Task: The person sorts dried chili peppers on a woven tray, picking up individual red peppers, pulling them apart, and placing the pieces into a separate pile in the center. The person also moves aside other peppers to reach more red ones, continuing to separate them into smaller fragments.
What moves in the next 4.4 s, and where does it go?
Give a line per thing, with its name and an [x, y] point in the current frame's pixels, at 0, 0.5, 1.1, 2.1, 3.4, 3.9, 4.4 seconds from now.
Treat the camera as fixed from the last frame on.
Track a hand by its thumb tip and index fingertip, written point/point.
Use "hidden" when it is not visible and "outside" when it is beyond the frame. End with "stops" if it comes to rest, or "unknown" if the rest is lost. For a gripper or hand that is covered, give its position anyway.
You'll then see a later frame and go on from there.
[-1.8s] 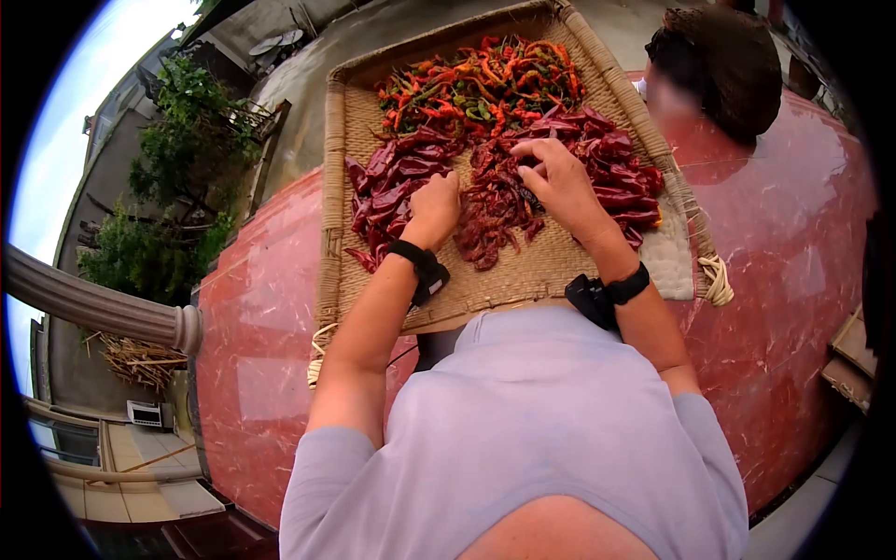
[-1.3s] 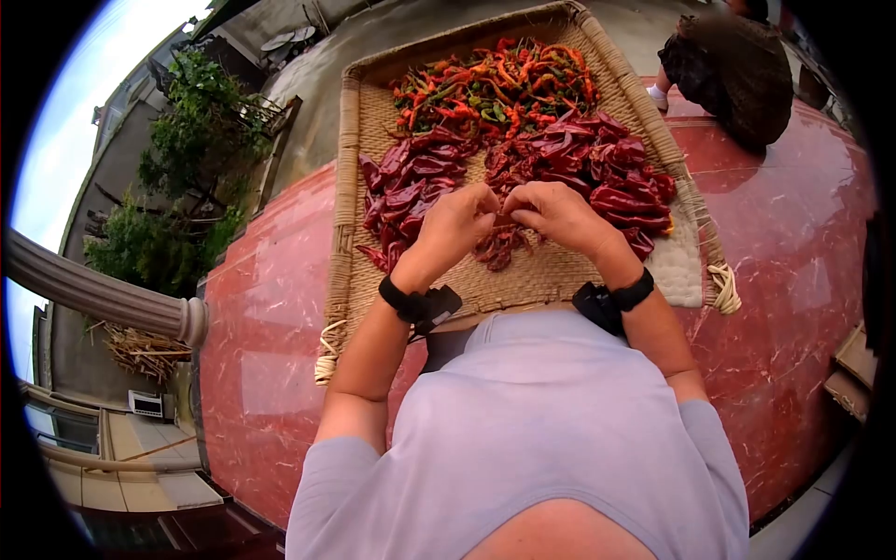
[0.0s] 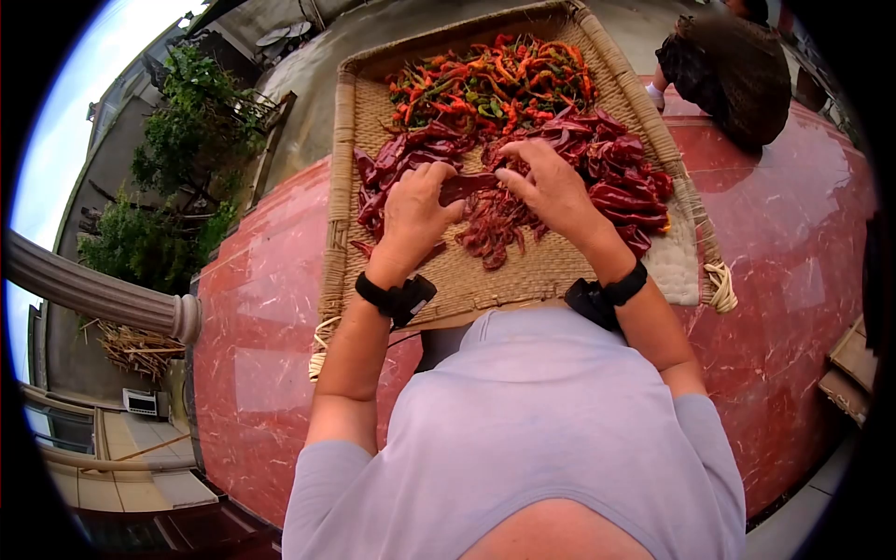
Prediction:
long dark red dried chili: [473, 182] [456, 208] hidden [433, 206] stops
plump dark red dried chili: hidden hidden [557, 158] [554, 167] [552, 168] [544, 174] [521, 198]
left hand: [457, 203]/[451, 173] [437, 196]/[454, 178] [480, 131]/[473, 105] [436, 258]/[433, 227] [517, 197]/[518, 192] [490, 171]/[504, 166] [505, 185]/[503, 183]
right hand: [501, 177]/[508, 152] [569, 132]/[575, 105] [573, 149]/[573, 125] [561, 167]/[556, 151] [570, 156]/[561, 150] [562, 184]/[557, 165] [532, 212]/[518, 177]

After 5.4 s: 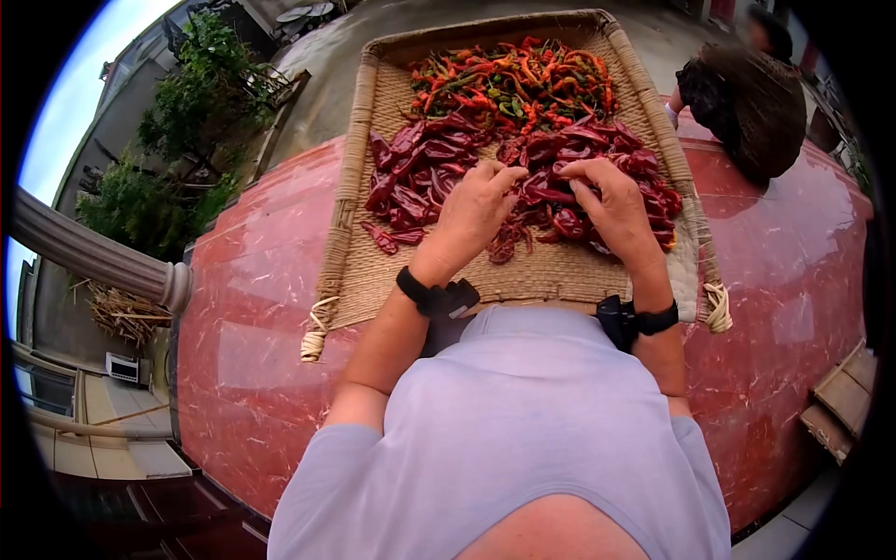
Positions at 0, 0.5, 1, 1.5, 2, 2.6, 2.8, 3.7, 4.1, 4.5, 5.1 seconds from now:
dark red dried chili: hidden [570, 170] [531, 186] hidden hidden hidden hidden hidden hidden hidden hidden
glossy dark red dried chili: hidden hidden hidden hidden [568, 171] [559, 175] [560, 176] [427, 180] hidden hidden hidden
broad dark red dried chili: hidden hidden hidden hidden hidden hidden hidden [592, 173] [546, 175] [382, 190] [386, 199]
left hand: [507, 194]/[513, 176] [444, 211]/[450, 191] [541, 187]/[528, 181] [478, 225]/[475, 194] [407, 248]/[401, 236] [532, 210]/[532, 189] [536, 200]/[537, 182] [423, 195]/[428, 175] [504, 192]/[499, 165] [404, 229]/[413, 213] [521, 195]/[520, 182]
right hand: [575, 185]/[569, 171] [577, 191]/[571, 180] [551, 210]/[543, 167] [595, 178]/[577, 154] [587, 179]/[577, 153] [576, 179]/[572, 161] [577, 185]/[575, 151] [586, 180]/[584, 155] [568, 191]/[560, 162] [601, 170]/[601, 137] [555, 194]/[547, 176]

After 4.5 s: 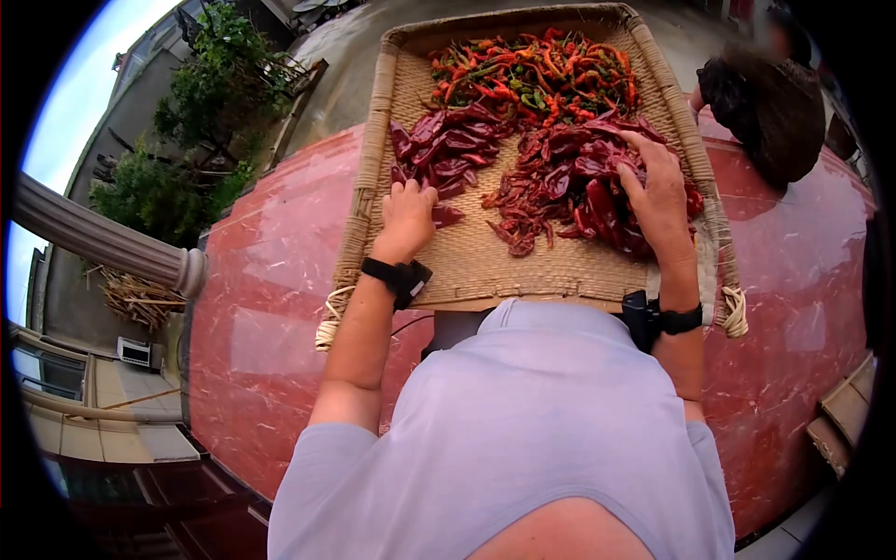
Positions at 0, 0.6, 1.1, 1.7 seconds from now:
dark red dried chili: hidden hidden [558, 188] [421, 167]
left hand: [423, 219]/[433, 203] [543, 188]/[543, 175] [559, 206]/[559, 164] [438, 193]/[427, 170]
right hand: [625, 166]/[626, 133] [579, 189]/[571, 170] [581, 199]/[571, 170] [618, 172]/[620, 162]

